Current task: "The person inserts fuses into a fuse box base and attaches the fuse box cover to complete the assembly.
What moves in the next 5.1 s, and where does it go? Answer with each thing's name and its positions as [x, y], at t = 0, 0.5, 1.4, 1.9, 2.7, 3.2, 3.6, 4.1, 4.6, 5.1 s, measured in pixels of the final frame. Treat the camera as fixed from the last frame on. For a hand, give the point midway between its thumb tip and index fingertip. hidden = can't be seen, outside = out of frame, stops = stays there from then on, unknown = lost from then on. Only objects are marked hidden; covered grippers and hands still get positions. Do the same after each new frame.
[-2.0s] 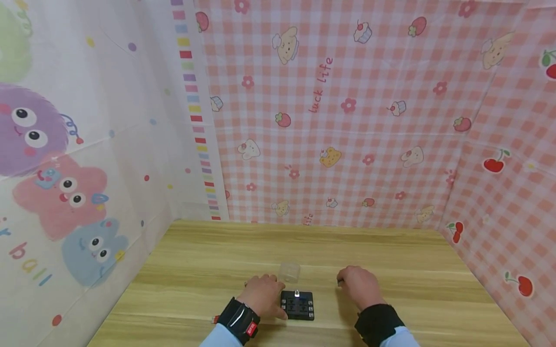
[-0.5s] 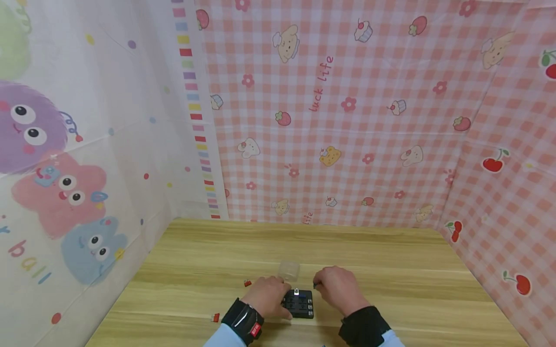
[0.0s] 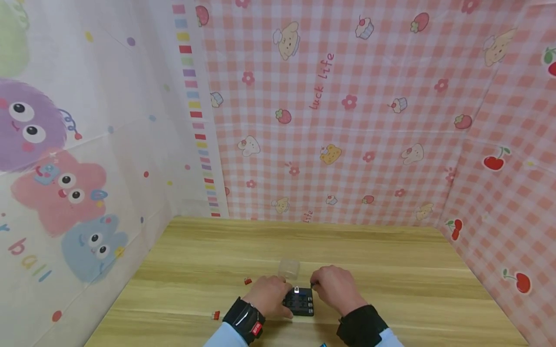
blue blade fuse: [312, 286] [307, 289] [303, 295] [302, 295] hidden hidden hidden hidden hidden hidden
right hand: [310, 281] [305, 286] [300, 292] stops

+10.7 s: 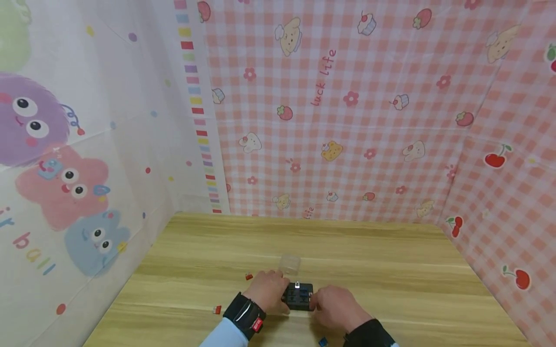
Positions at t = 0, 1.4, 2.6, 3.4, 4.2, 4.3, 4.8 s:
blue blade fuse: [323, 342] [323, 342] [318, 328] [316, 315] [308, 294] [308, 294] [306, 289]
right hand: [311, 307] [318, 331] [315, 324] [312, 311] [307, 295] [307, 294] [305, 287]

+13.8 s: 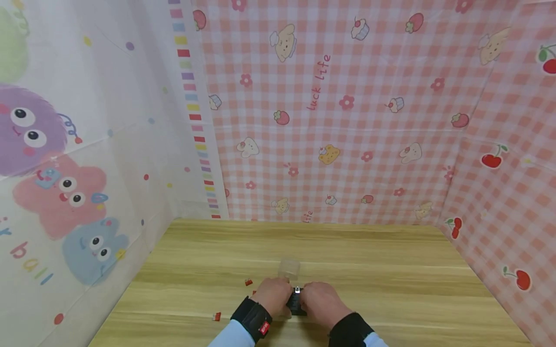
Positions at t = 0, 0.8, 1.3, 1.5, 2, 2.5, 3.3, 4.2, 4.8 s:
left hand: [287, 300] [287, 300] [287, 300] [287, 300] [287, 300] [287, 300] [287, 298] [273, 283] [254, 264]

